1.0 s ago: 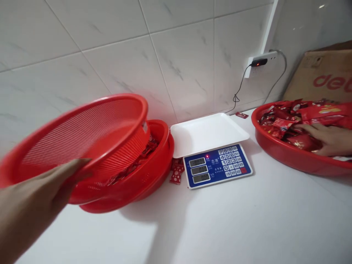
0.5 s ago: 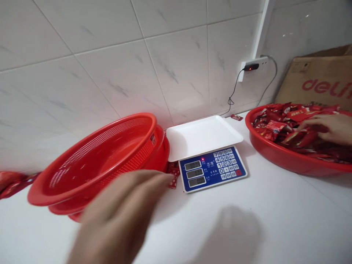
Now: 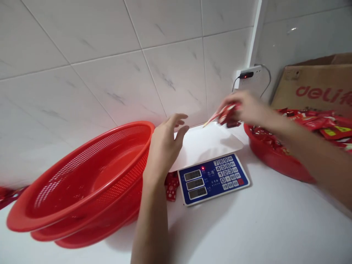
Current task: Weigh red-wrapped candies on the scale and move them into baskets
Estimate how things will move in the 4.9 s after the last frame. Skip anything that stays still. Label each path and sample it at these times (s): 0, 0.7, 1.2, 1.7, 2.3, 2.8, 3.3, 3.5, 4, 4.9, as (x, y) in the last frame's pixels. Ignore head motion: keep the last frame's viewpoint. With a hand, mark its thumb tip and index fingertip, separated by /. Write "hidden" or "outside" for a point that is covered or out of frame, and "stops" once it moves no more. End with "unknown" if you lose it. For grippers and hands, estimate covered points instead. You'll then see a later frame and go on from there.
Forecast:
handful of small red candies: (225, 115) (198, 148) stops
bunch of red-wrapped candies: hidden hidden hidden (234, 112) (193, 145) stops
red and white candy packet: hidden hidden hidden hidden (205, 121) (209, 116) (213, 147) stops
red and white candy packet: hidden hidden hidden hidden (221, 112) (230, 107) (220, 112) (224, 108) (219, 111) hidden
left hand: (185, 128)/(188, 119) (184, 142)/(188, 134) (189, 144)/(193, 135) (189, 132)/(192, 123) (183, 131)/(185, 124) (184, 131)/(185, 124) (183, 131)/(184, 124) (185, 132)/(186, 124) (186, 132)/(186, 124) (188, 138)/(192, 129)
right hand: (227, 119)/(218, 117) (266, 135)/(265, 130) unknown

